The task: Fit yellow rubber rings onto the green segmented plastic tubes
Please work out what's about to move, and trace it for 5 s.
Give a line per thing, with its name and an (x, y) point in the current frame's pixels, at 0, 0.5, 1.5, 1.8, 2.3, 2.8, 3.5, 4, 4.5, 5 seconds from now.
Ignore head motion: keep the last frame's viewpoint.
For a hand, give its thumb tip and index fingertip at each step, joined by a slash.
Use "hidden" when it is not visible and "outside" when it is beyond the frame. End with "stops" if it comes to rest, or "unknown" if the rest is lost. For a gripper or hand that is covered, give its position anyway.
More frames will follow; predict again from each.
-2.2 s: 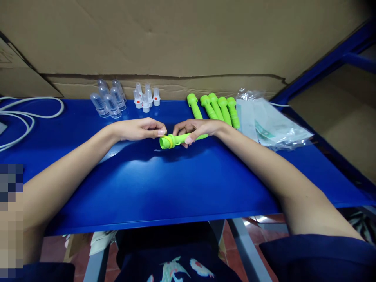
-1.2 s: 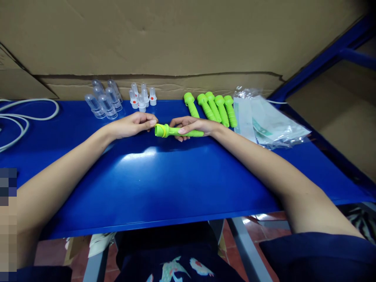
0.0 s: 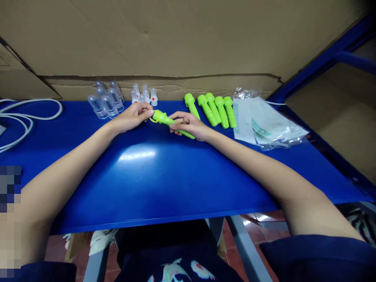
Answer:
green segmented plastic tube: (174, 125) (177, 118) (174, 118) (171, 121) (171, 120) (164, 138) (156, 142) (157, 143) (158, 141) (167, 139)
yellow rubber ring: (154, 118) (153, 115) (149, 105) (153, 111) (156, 111) (162, 114) (167, 117) (167, 119) (164, 118) (161, 116)
left hand: (157, 112)/(151, 115) (155, 112)/(147, 109) (151, 106)/(146, 107) (156, 117)/(151, 115) (164, 122)/(155, 114) (167, 128)/(158, 116) (173, 132)/(164, 119) (173, 129)/(164, 119) (173, 125)/(160, 117) (175, 129)/(158, 116)
right hand: (170, 126)/(169, 120) (170, 118)/(175, 112) (168, 124)/(171, 116) (167, 128)/(168, 120) (168, 126)/(167, 115) (168, 116)/(164, 111) (166, 126)/(170, 119) (163, 128)/(170, 122) (164, 121)/(166, 122) (158, 142)/(165, 123)

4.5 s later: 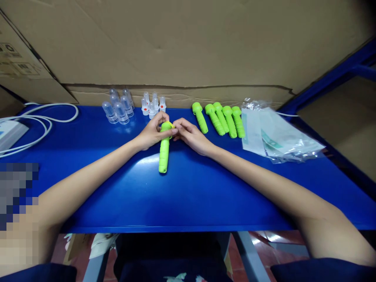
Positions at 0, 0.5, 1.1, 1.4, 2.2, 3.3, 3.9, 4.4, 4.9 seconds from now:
green segmented plastic tube: (164, 147) (174, 146) (184, 144) (186, 142) (185, 138) (186, 139) (186, 141) (186, 137) (188, 137)
yellow rubber ring: (172, 125) (169, 123) (169, 123) (172, 122) (169, 120) (178, 121) (178, 123) (177, 121) (180, 120)
left hand: (180, 132)/(167, 124) (182, 137)/(166, 123) (176, 129)/(165, 127) (177, 125)/(166, 125) (177, 128)/(165, 122) (179, 133)/(171, 124) (180, 134)/(168, 125) (179, 133)/(166, 125) (176, 125)/(175, 123)
right hand: (172, 128)/(173, 129) (165, 148)/(173, 130) (174, 143)/(176, 126) (176, 140)/(179, 123) (175, 138)/(180, 120) (175, 134)/(182, 117) (176, 137)/(181, 121) (178, 135)/(182, 118) (177, 133)/(181, 119)

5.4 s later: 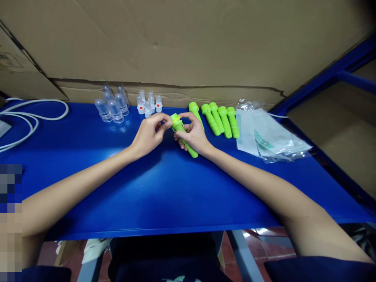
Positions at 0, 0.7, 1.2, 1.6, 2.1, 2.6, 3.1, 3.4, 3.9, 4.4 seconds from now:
green segmented plastic tube: (184, 136) (184, 134) (183, 135) (180, 132) (164, 129) (164, 132) stops
yellow rubber ring: (176, 121) (175, 119) (175, 120) (178, 116) (169, 113) (174, 118) (173, 122) (174, 122) (174, 122) (176, 124)
left hand: (169, 124)/(171, 127) (173, 121)/(169, 123) (172, 126)/(170, 125) (171, 128)/(176, 114) (173, 126)/(170, 111) (172, 122)/(173, 114) (171, 129)/(174, 117) (172, 131)/(176, 117) (171, 131)/(175, 116) (170, 130)/(181, 120)
right hand: (173, 133)/(178, 118) (172, 133)/(178, 117) (170, 133)/(177, 115) (176, 122)/(176, 111) (167, 134)/(170, 109) (179, 122)/(180, 120) (176, 128)/(176, 128) (176, 128)/(176, 131) (177, 128)/(181, 132) (176, 130)/(182, 134)

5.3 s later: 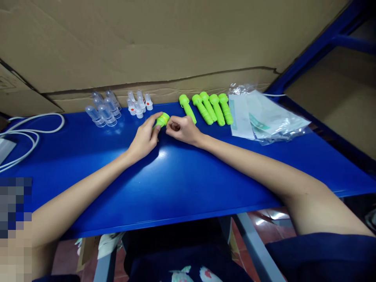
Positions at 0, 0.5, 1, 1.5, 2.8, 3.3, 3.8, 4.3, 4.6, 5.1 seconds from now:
yellow rubber ring: (163, 119) (162, 118) (162, 118) (164, 118) (157, 114) (161, 117) (158, 117) (157, 114) (159, 116) (161, 116)
left hand: (161, 126)/(164, 115) (162, 123)/(161, 115) (164, 122)/(163, 113) (164, 122)/(162, 114) (157, 113)/(163, 124) (160, 116)/(162, 134) (158, 115)/(161, 133) (156, 113)/(157, 129) (155, 114)/(159, 129) (158, 118)/(162, 131)
right hand: (166, 129)/(170, 131) (167, 126)/(161, 114) (167, 125)/(159, 120) (166, 128)/(163, 113) (164, 130)/(161, 118) (163, 134)/(158, 116) (164, 135)/(155, 112) (164, 135)/(153, 111) (162, 136)/(151, 115) (165, 119)/(163, 122)

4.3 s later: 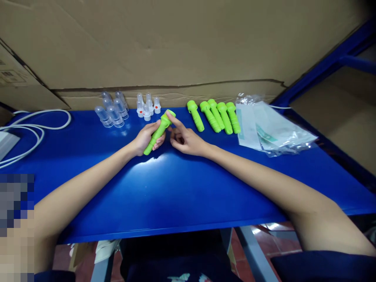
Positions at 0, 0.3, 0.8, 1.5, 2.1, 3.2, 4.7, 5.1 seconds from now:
green segmented plastic tube: (159, 133) (158, 134) (158, 134) (163, 130) (163, 130) (174, 121) (173, 127) (175, 126)
yellow rubber ring: (167, 118) (169, 120) (171, 121) (176, 119) (175, 119) (184, 113) (183, 119) (184, 119)
left hand: (167, 116)/(166, 133) (164, 117)/(168, 133) (168, 122)/(170, 136) (85, 167)/(69, 150) (152, 153)/(149, 131) (182, 121)/(179, 105) (180, 128)/(177, 113) (182, 127)/(177, 112)
right hand: (171, 139)/(163, 114) (169, 140)/(161, 118) (176, 124)/(172, 126) (177, 118)/(178, 122) (178, 116)/(176, 123) (187, 113)/(186, 120) (187, 117)/(187, 127) (189, 113)/(185, 126)

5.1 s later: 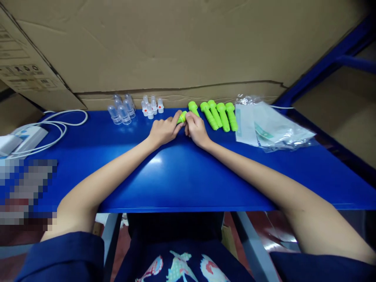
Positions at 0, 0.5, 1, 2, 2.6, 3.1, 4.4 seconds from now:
right hand: (186, 110)/(184, 123) (183, 108)/(184, 123) (183, 110)/(184, 124) (179, 116)/(184, 123) (183, 113)/(183, 124) (182, 113)/(183, 123) (180, 110)/(183, 124)

